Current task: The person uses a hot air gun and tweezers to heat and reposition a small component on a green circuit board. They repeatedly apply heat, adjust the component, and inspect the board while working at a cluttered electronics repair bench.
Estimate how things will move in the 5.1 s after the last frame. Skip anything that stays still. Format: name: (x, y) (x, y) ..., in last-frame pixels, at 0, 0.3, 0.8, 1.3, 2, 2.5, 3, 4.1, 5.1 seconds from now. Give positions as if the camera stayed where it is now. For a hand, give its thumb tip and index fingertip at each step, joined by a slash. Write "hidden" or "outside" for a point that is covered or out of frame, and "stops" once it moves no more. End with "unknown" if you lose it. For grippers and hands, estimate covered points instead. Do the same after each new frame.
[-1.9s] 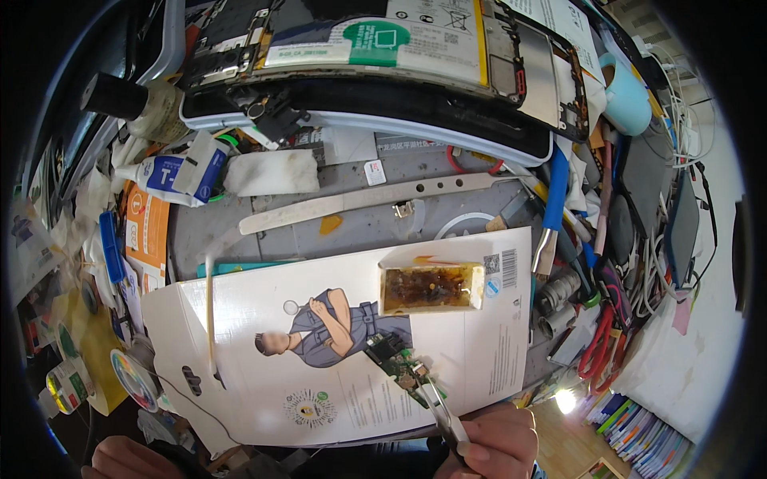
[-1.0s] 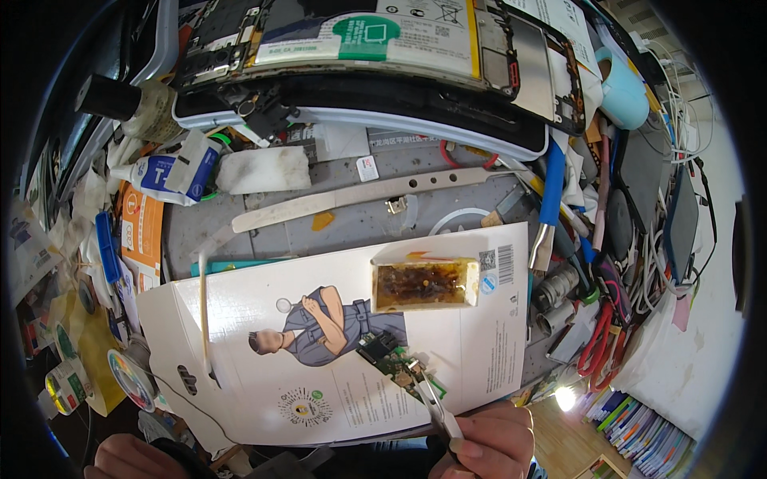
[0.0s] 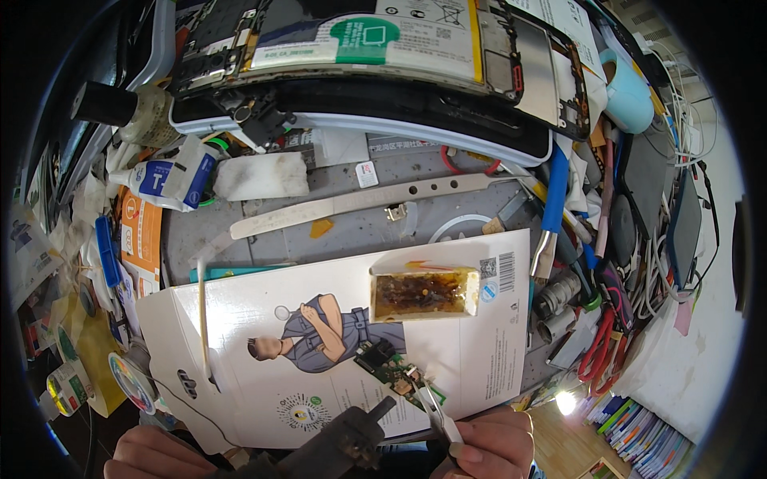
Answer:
black hot air gun: (339, 447) (341, 446) (323, 457) (267, 464) (268, 461) (265, 461) (241, 464) outside (176, 468)
metal tweezers: (442, 420) (443, 420) (444, 419) (447, 423) (443, 418) (439, 426) (450, 435) (479, 428) (457, 466)
right hand: (447, 467)/(452, 445) (448, 468)/(452, 445) (448, 468)/(455, 444) (455, 476)/(464, 449) (450, 469)/(456, 443) (445, 472)/(455, 451) outside/(471, 455) (466, 433)/(477, 429) outside/(469, 472)

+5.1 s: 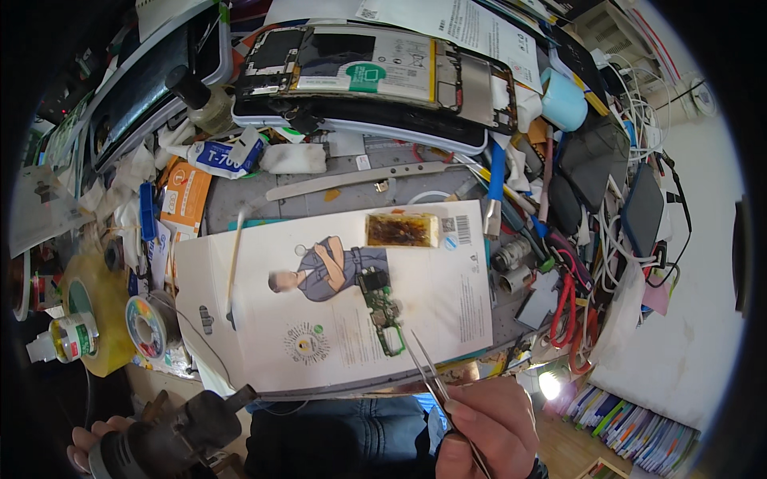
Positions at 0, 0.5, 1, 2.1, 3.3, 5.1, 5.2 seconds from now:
black hot air gun: (168, 441) (241, 425) (285, 390) (305, 368) (283, 385) hidden hidden
metal tweezers: (443, 400) (423, 339) (425, 363) (412, 358) (412, 359) (471, 354) (481, 345)
small green circuit board: (381, 310) (362, 306) (356, 319) (349, 320) stops
right hand: (455, 434)/(455, 406) (438, 381)/(439, 346) (429, 399)/(433, 374) (430, 386)/(437, 372) (429, 388)/(435, 373) (460, 370)/(473, 350) (477, 359)/(482, 335)

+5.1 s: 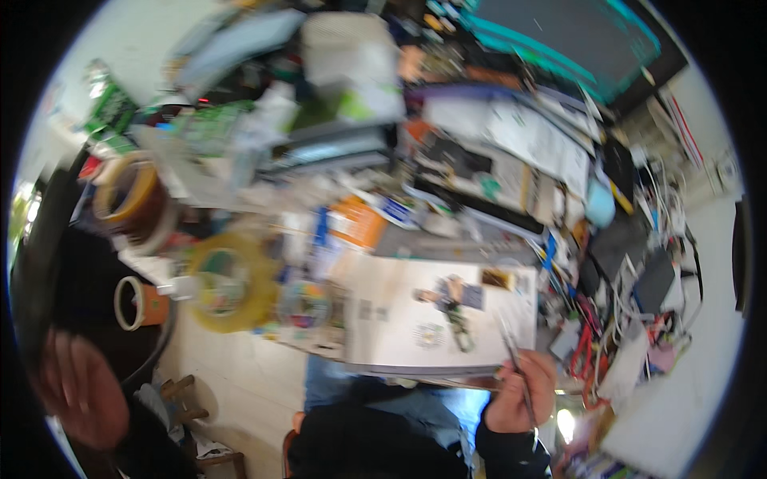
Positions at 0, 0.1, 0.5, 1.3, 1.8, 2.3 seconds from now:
black hot air gun: (46, 245) hidden (56, 126) (150, 104) hidden hidden
metal tweezers: (518, 365) (525, 360) hidden hidden (547, 364) (538, 369)
right hand: (509, 375)/(519, 363) (521, 368)/(526, 353) (534, 358)/(538, 336) (534, 362)/(545, 335) (535, 389)/(539, 352) (524, 401)/(529, 375)

